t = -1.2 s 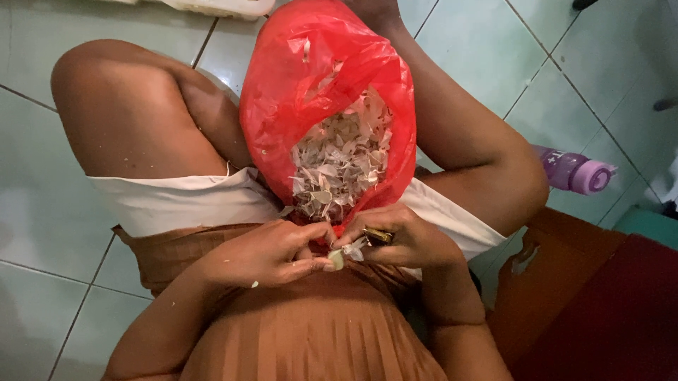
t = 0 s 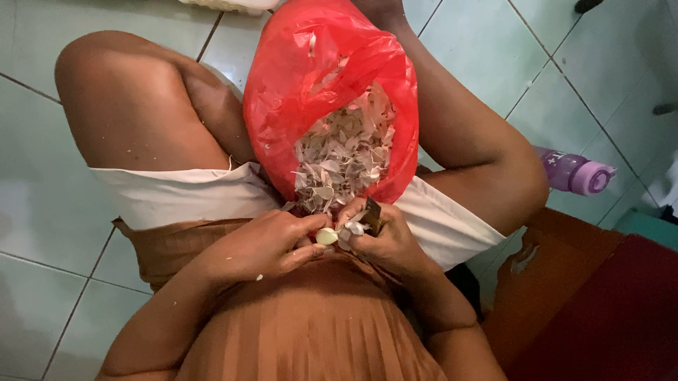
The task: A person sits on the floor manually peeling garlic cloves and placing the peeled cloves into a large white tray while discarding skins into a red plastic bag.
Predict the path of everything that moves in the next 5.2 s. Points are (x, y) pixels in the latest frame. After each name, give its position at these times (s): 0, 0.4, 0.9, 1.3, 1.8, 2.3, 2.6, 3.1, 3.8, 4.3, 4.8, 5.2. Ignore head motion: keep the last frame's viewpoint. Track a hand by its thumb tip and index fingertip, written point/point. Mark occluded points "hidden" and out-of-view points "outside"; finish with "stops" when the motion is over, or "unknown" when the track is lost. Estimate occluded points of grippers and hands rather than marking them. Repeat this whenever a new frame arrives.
garlic clove: (326, 236) (327, 233) (326, 233) (321, 233) (321, 231) (323, 235) (323, 234) (322, 239) (319, 236) (317, 239) (317, 243) (317, 247)
small yellow-handled knife: (372, 217) (378, 233) (368, 237) (360, 241) (357, 243) (368, 237) (375, 234) (367, 234) (377, 276) (370, 260) (366, 248) (363, 241)
piece of garlic skin: (352, 229) (356, 234) (357, 227) hidden hidden hidden hidden hidden (341, 219) (331, 220) (333, 225) (335, 237)
left hand: (319, 247)/(333, 227) (321, 246)/(331, 224) (323, 249)/(322, 239) (316, 245)/(319, 235) (318, 246)/(322, 235) (317, 249)/(319, 238) (320, 246)/(318, 238) (315, 250)/(320, 236) (312, 252)/(310, 244) (306, 253)/(307, 247) (312, 256)/(312, 244) (309, 258)/(314, 244)
right hand: (338, 236)/(338, 226) (338, 236)/(342, 230) (386, 281)/(352, 233) (340, 250)/(334, 228) (342, 254)/(332, 230) (357, 225)/(345, 206) (336, 245)/(336, 207) (331, 228)/(331, 233) (399, 307)/(335, 249) (344, 258)/(329, 241) (359, 237)/(343, 205) (325, 248)/(327, 240)

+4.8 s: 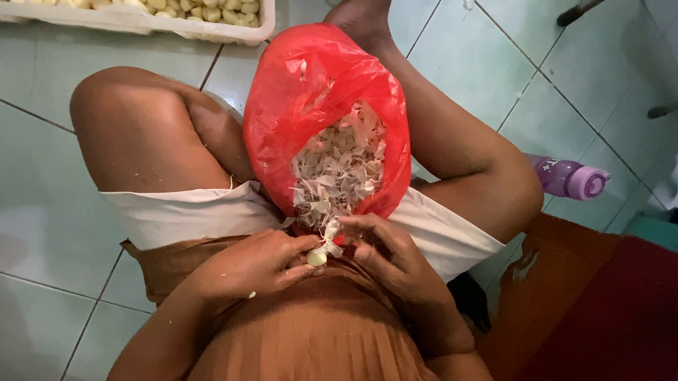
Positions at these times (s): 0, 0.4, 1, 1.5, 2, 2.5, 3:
garlic clove: (317, 257) (316, 261) (318, 243) (320, 246) (322, 245) (320, 254) hidden
small yellow-handled knife: (362, 259) (360, 253) (351, 267) (386, 225) (387, 212) (347, 261) (350, 234)
piece of garlic skin: (331, 238) (333, 250) (334, 249) (371, 206) (374, 190) hidden hidden
left hand: (311, 269)/(312, 258) (310, 271)/(314, 258) (312, 259)/(324, 240) (318, 262)/(327, 240) (314, 260)/(323, 238) (332, 267)/(320, 252) (324, 272)/(332, 244)
right hand: (354, 248)/(339, 218) (323, 261)/(325, 253) (321, 243)/(324, 249) (356, 213)/(363, 196) (364, 198)/(364, 173) (318, 269)/(321, 252) (331, 246)/(336, 228)

